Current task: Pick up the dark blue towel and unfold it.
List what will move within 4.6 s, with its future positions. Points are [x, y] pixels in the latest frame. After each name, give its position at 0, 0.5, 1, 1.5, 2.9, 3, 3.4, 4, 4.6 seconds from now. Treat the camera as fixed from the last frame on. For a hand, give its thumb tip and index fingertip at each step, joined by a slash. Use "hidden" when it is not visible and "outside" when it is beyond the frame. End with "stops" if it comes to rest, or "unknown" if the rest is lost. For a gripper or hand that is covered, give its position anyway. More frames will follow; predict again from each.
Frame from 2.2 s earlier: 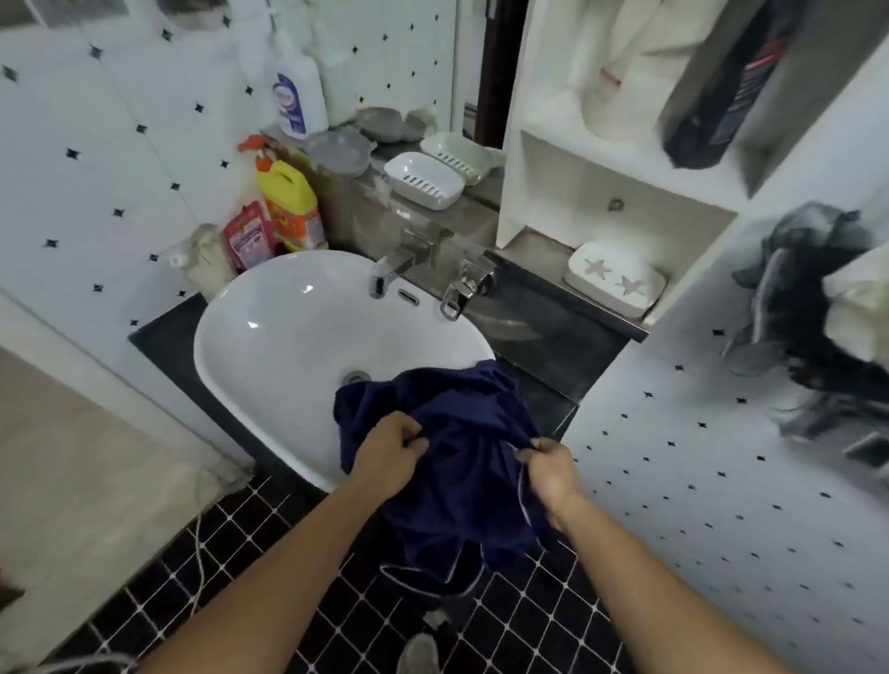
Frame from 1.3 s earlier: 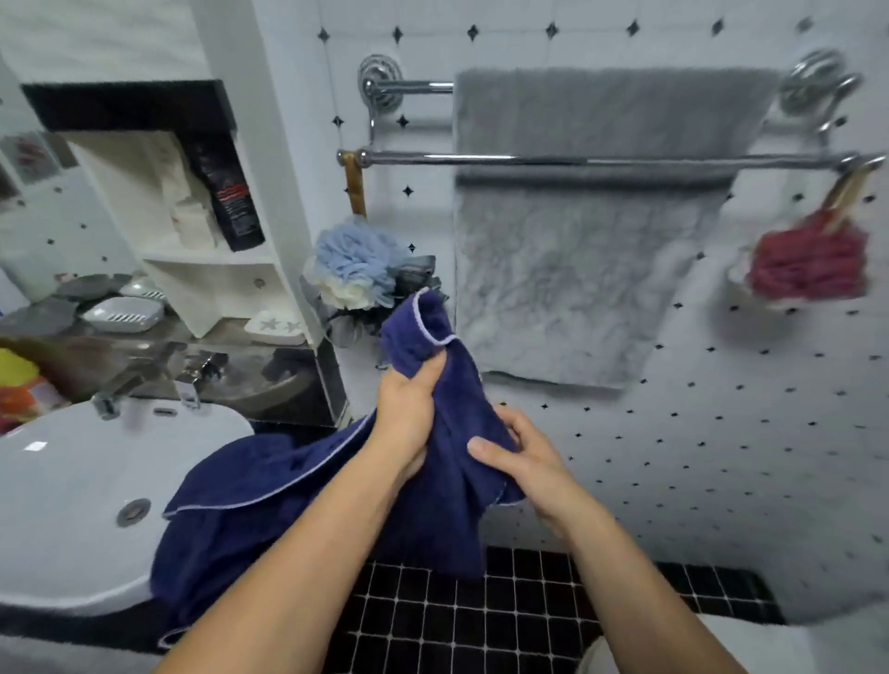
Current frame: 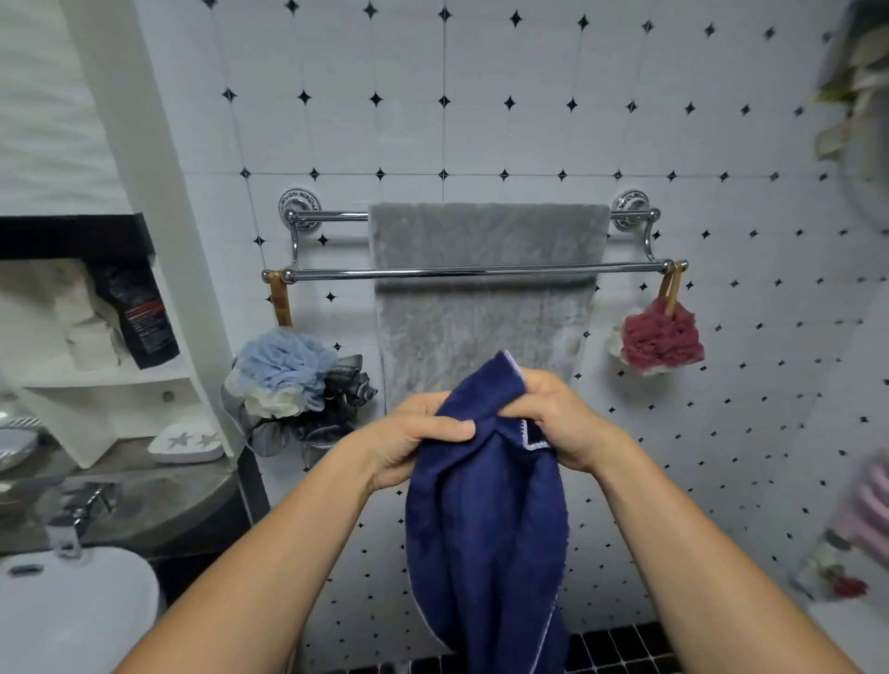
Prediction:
dark blue towel: [486, 528] [498, 524] [436, 485] [494, 559] [412, 538] [425, 542] [468, 553] [457, 561] [443, 578]
left hand: [475, 435]/[501, 417] [498, 344]/[505, 343] [436, 299]/[435, 296] [480, 442]/[489, 413] [430, 402]/[431, 403] [455, 418]/[458, 420] [444, 426]/[462, 425] [457, 454]/[479, 447] [449, 492]/[478, 457]
right hand: [490, 414]/[468, 399] [520, 394]/[509, 389] [501, 512]/[497, 517] [483, 389]/[477, 397] [458, 444]/[455, 415] [442, 424]/[447, 417] [448, 416]/[464, 423] [445, 444]/[458, 440] [444, 447]/[459, 440]

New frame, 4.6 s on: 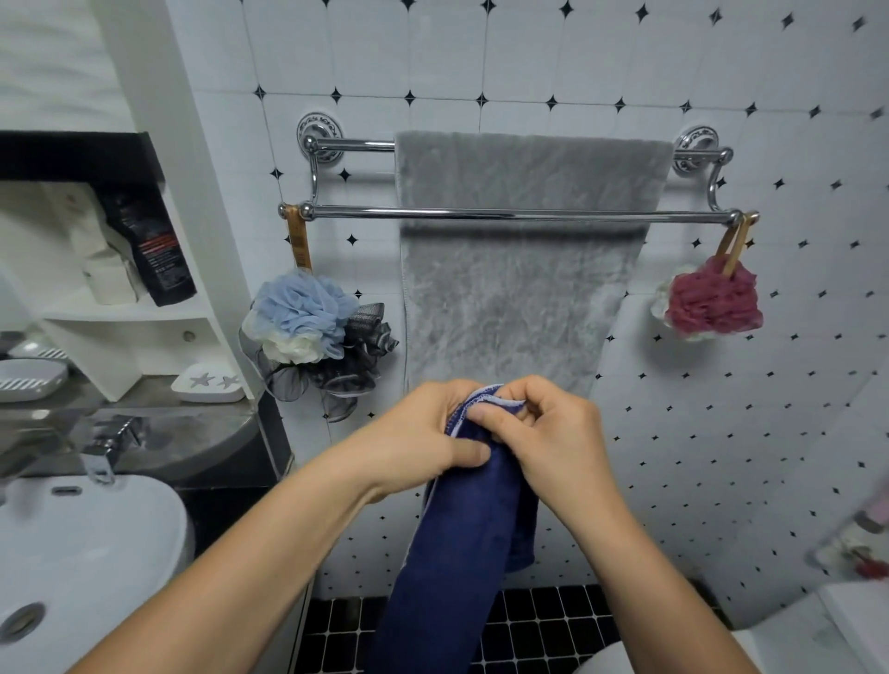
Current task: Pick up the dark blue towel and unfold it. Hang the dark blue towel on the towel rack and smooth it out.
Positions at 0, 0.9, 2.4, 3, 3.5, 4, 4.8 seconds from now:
dark blue towel: [465, 542] [469, 505] [504, 344] [509, 290] [513, 306] [522, 329] [513, 342]
left hand: [475, 453]/[507, 418] [395, 353]/[416, 335] [403, 239]/[410, 243] [397, 185]/[399, 180] [415, 201]/[391, 207] [417, 199]/[416, 224] [405, 368]/[404, 397]
right hand: [473, 406]/[488, 399] [573, 524]/[572, 508] [626, 238]/[624, 253] [686, 159]/[656, 178] [644, 203]/[653, 220] [652, 220]/[654, 232] [635, 384]/[625, 400]

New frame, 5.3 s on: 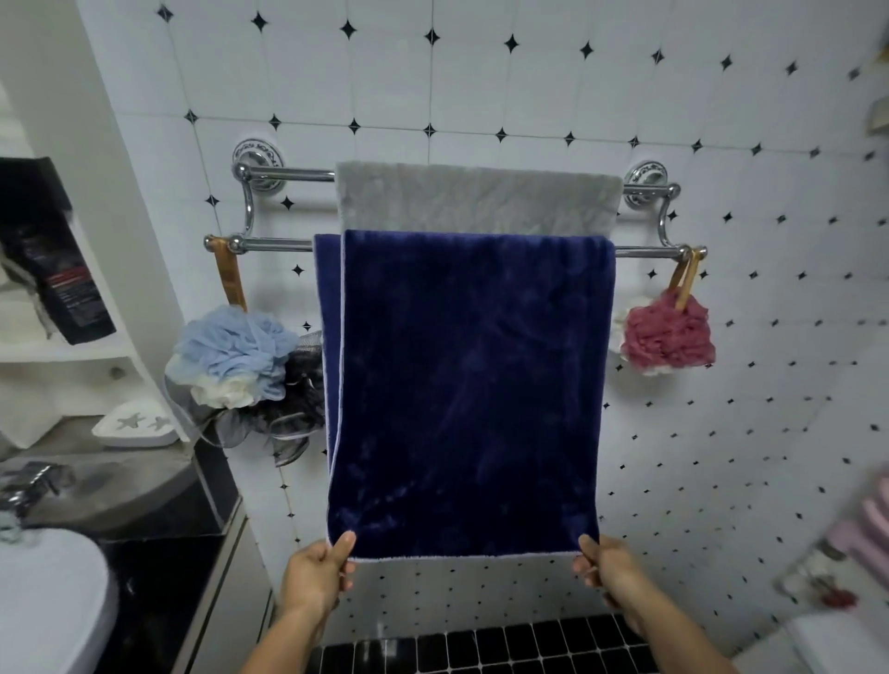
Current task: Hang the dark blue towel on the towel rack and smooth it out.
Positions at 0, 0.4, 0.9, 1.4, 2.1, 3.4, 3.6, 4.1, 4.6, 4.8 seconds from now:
dark blue towel: [469, 396] [455, 379] [473, 365] [478, 377] [476, 380] [479, 379] [470, 375] [459, 378] [463, 372] [480, 371]
left hand: [349, 533]/[335, 564] [376, 413]/[345, 393] [358, 252]/[347, 267] [356, 276]/[340, 295] [370, 229]/[366, 247] [370, 238]/[367, 251] [365, 225]/[363, 232] [332, 230]/[335, 234] [320, 232]/[322, 239] [338, 231]/[332, 243]
right hand: [586, 541]/[579, 564] [560, 359]/[566, 339] [597, 267]/[584, 264] [594, 319]/[585, 306] [600, 270]/[599, 264] [613, 254]/[611, 250] [594, 251]/[597, 248] [649, 226]/[659, 239] [620, 240]/[618, 240] [623, 233]/[631, 234]

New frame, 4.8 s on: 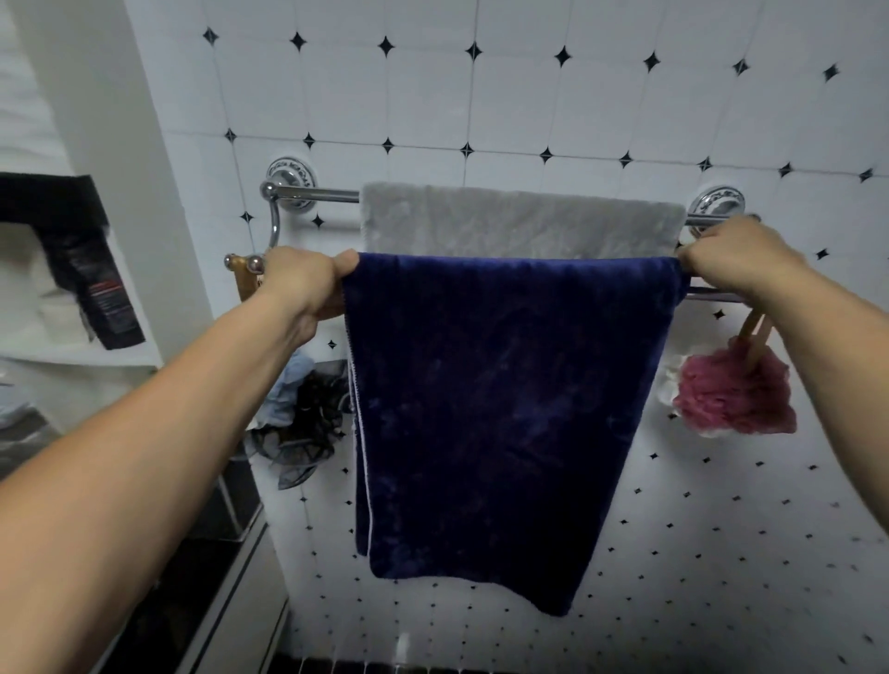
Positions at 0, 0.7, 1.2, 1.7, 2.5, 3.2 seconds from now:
left hand: [357, 255]/[351, 268] [364, 280]/[354, 296] [369, 291]/[359, 310] [369, 290]/[361, 322] [375, 326]/[369, 331] [374, 311]/[363, 324]
right hand: [683, 270]/[694, 272] [636, 269]/[648, 281] [691, 255]/[692, 286] [653, 313]/[651, 332] [641, 357]/[635, 362] [657, 334]/[671, 353]

